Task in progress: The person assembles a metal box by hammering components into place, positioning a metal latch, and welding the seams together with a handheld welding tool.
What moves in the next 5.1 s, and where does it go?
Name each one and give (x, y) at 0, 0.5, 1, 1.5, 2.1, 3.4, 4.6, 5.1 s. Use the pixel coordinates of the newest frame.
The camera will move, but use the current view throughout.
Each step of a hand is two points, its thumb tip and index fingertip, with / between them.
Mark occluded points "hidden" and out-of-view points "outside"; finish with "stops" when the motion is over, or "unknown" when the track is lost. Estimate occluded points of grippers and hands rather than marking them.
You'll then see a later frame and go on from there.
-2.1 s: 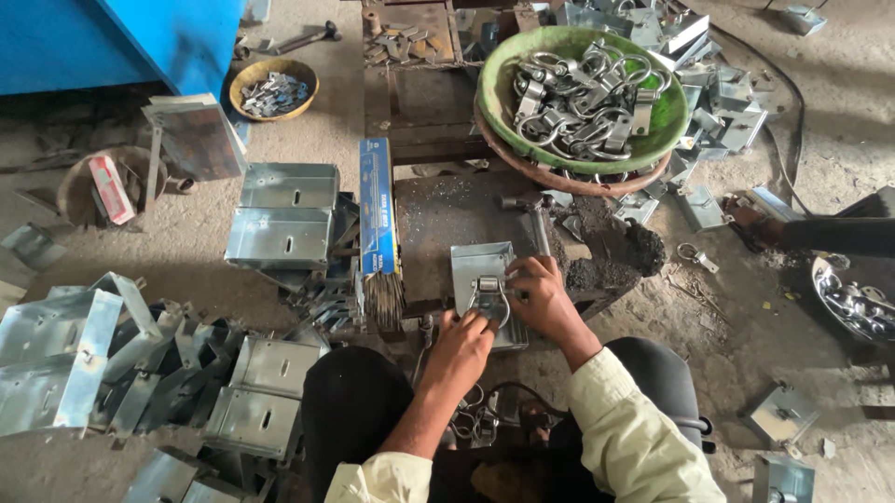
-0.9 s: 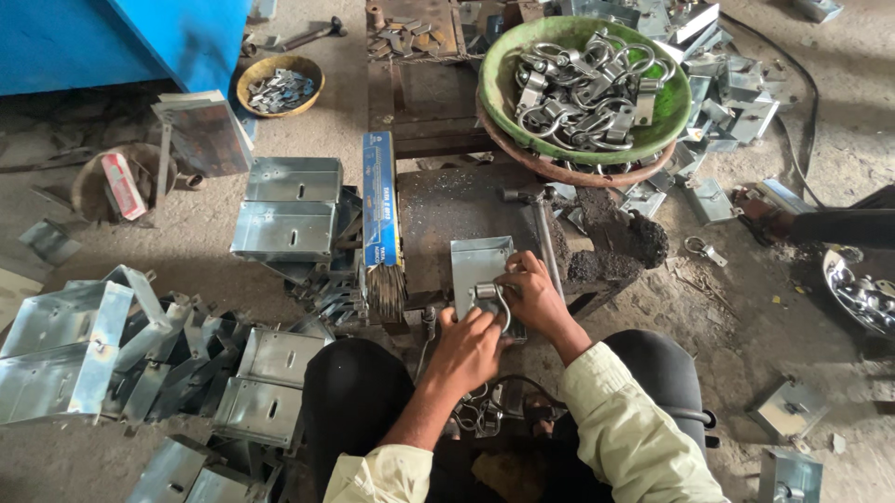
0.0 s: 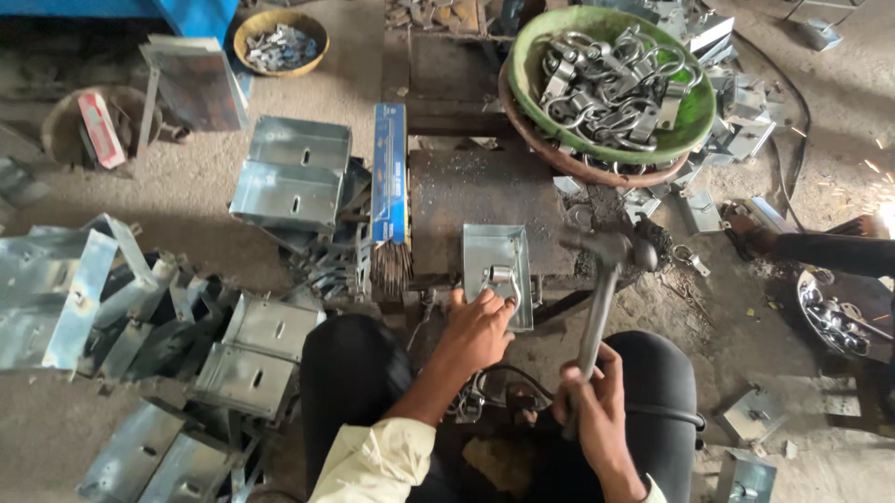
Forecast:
galvanized metal box: (496, 275) (499, 274) (499, 280) (499, 274) (477, 221) (474, 208) (466, 198) (481, 222)
metal ring latch: (501, 282) (507, 280) (507, 282) (499, 283) (461, 233) hidden hidden (477, 213)
steel hammer: (598, 310) (831, 432) (710, 294) (539, 281) (607, 343) (546, 250) (551, 245) (551, 245)
left hand: (512, 336)/(510, 307) (513, 330)/(511, 308) (515, 334)/(511, 306) (510, 336)/(504, 311) (488, 157)/(469, 192) (485, 152)/(466, 172) (446, 163)/(456, 180) (457, 222)/(452, 217)
right hand: (572, 372)/(576, 352) (658, 426)/(643, 412) (643, 348)/(625, 373) (544, 328)/(556, 341) (591, 392)/(625, 360) (540, 302)/(549, 282) (588, 258)/(591, 240) (696, 434)/(694, 458)

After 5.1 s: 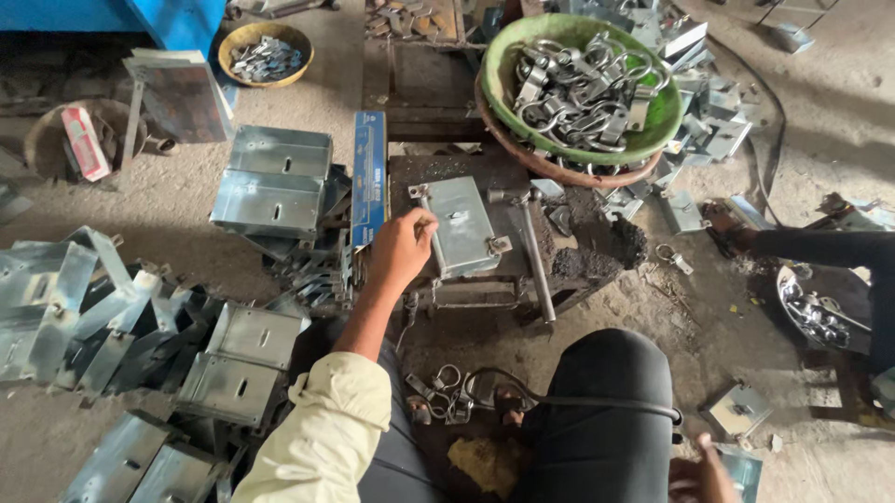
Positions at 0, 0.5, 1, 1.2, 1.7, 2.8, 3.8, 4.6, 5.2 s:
red and black welding electrode holder: (677, 423) (696, 390) (584, 310) (547, 300) (536, 291) (532, 296) (534, 292) (531, 293) (598, 296)
left hand: (437, 227)/(432, 222) (446, 209)/(452, 205) (453, 205)/(451, 195) (455, 207)/(454, 197) stops
right hand: (685, 426)/(685, 450) (727, 389)/(703, 381) (557, 324)/(608, 301) (511, 321)/(562, 294) (499, 316)/(547, 288) (500, 320)/(540, 295) (500, 318)/(540, 294) (496, 322)/(537, 295) (574, 321)/(608, 300)

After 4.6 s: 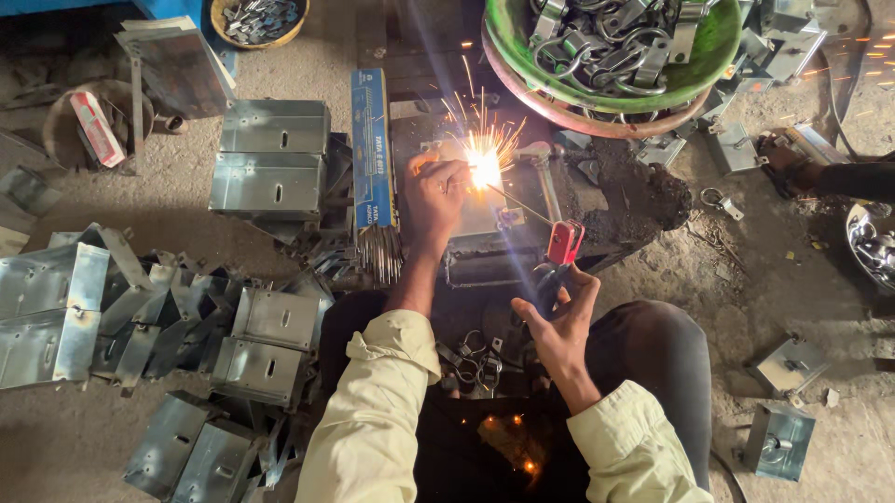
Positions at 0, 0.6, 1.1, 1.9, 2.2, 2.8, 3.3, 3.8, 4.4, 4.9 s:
galvanized metal box: (468, 191) (467, 191) (475, 190) (477, 175) (469, 245) (504, 271) (482, 207) (480, 199) stops
metal ring latch: hidden hidden hidden hidden (471, 221) (496, 289) (481, 192) stops
red and black welding electrode holder: (554, 271) (634, 275) (724, 412) (744, 432) (744, 432) (744, 432) (702, 396) (804, 263) (586, 248) (576, 269)
left hand: (461, 168)/(465, 165) (458, 170)/(464, 165) (470, 178)/(449, 160) (484, 207)/(424, 190) (395, 284)/(481, 284) (432, 308)/(514, 303) (437, 258)/(423, 174) (425, 246)/(399, 187) (422, 255)/(404, 221) (424, 255)/(410, 225)
right hand: (516, 302)/(563, 269) (604, 303)/(647, 275) (732, 404)/(716, 400) (574, 404)/(568, 395) (551, 367)/(554, 338) (553, 438)/(627, 400) (718, 395)/(661, 411) (805, 279)/(803, 252) (542, 291)/(607, 246) (536, 303)/(600, 266)

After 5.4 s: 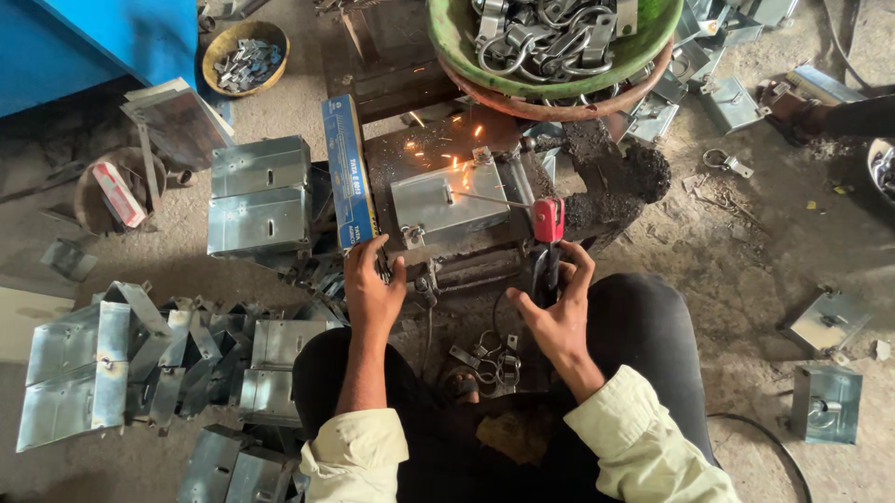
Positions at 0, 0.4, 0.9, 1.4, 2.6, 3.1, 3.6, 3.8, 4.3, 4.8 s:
red and black welding electrode holder: (545, 251) (550, 251) (547, 248) (548, 245) (405, 295) (369, 292) stops
left hand: (399, 259)/(383, 236) (398, 260)/(383, 238) (398, 259)/(382, 237) (396, 257)/(381, 236) (293, 260)/(287, 256) (296, 262)/(290, 255) (297, 267)/(292, 260) (298, 267)/(293, 260) (296, 266)/(292, 259) (291, 270)/(287, 262)
right hand: (512, 294)/(566, 245) (516, 289)/(568, 244) (514, 289)/(563, 239) (518, 286)/(565, 235) (432, 354)/(405, 301) (399, 350)/(369, 287) (400, 348)/(375, 281) (402, 348)/(378, 281) (404, 347)/(381, 281) (407, 342)/(387, 284)

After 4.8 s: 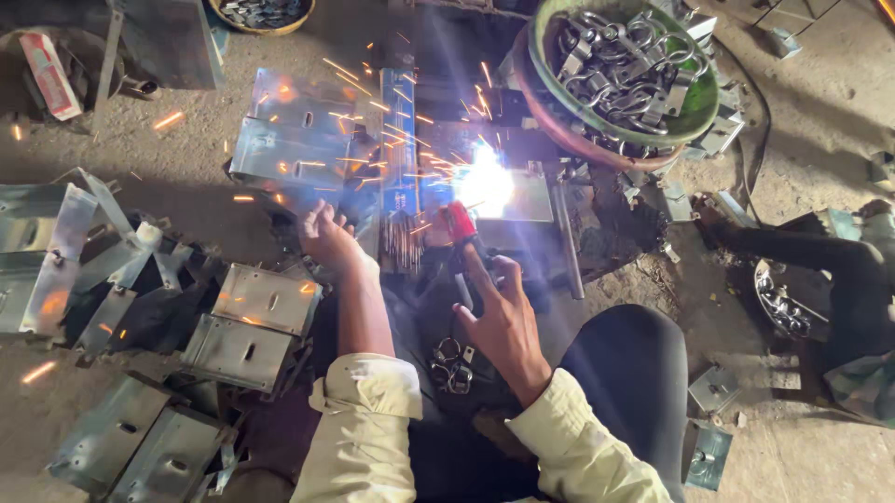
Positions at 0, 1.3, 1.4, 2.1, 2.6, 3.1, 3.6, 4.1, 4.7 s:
galvanized metal box: (503, 196) (497, 202) (500, 185) (755, 315) outside (812, 213) hidden hidden hidden
metal ring latch: hidden (530, 193) (540, 172) hidden hidden hidden hidden hidden hidden
red and black welding electrode holder: (466, 249) (681, 376) stops
galvanized metal box: (169, 457) (169, 457) (169, 457) (169, 457) (169, 457) (169, 457) (169, 457) (152, 457) (157, 392)
left hand: (324, 213)/(320, 203) (456, 232)/(445, 164) (471, 207)/(447, 151) (699, 326)/(713, 333) (566, 303)/(574, 286) (475, 280)/(483, 270) (174, 360)/(188, 363) (211, 450)/(202, 447) (96, 415)/(87, 411)
right hand: (459, 311)/(471, 248) (725, 376)/(720, 368) (717, 372)/(711, 361) (685, 367)/(704, 349) (688, 492)/(685, 488) outside (524, 323)/(513, 308) (492, 354)/(487, 334) (492, 349)/(485, 326)

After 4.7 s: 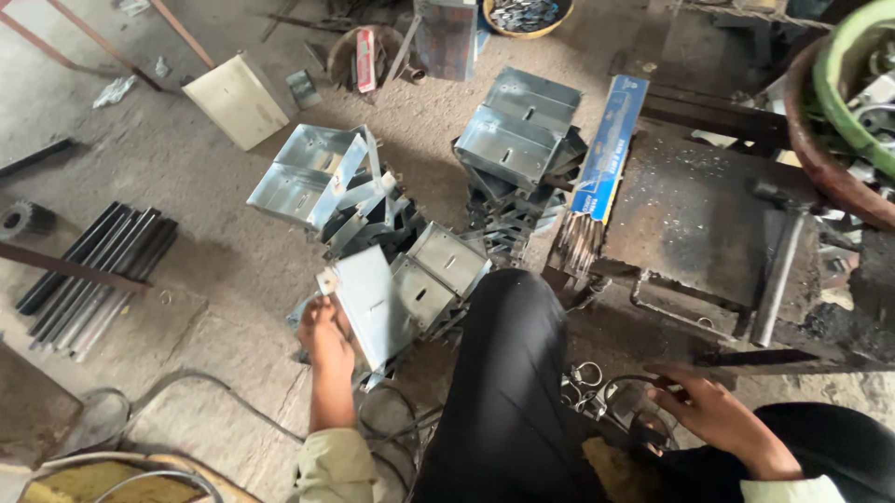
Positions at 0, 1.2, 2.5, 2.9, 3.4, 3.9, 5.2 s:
steel hammer: (782, 265) (782, 265) (782, 265) (782, 265) (782, 265) (799, 290) (818, 355)
galvanized metal box: (366, 307) (699, 286) (706, 311) (706, 311) (701, 309) stops
metal ring latch: hidden outside (719, 292) (705, 298) (685, 299) (689, 292) (696, 302)
left hand: (332, 308)/(328, 303) (681, 358)/(689, 353) (704, 289)/(710, 266) (689, 295)/(704, 277) (678, 343)/(697, 324) (656, 367)/(693, 321) (703, 334)/(705, 334)
right hand: (649, 393)/(650, 366) outside (741, 288)/(741, 273) (715, 307)/(708, 287) (770, 308)/(806, 309) (783, 343)/(768, 335) (757, 424)/(776, 427)

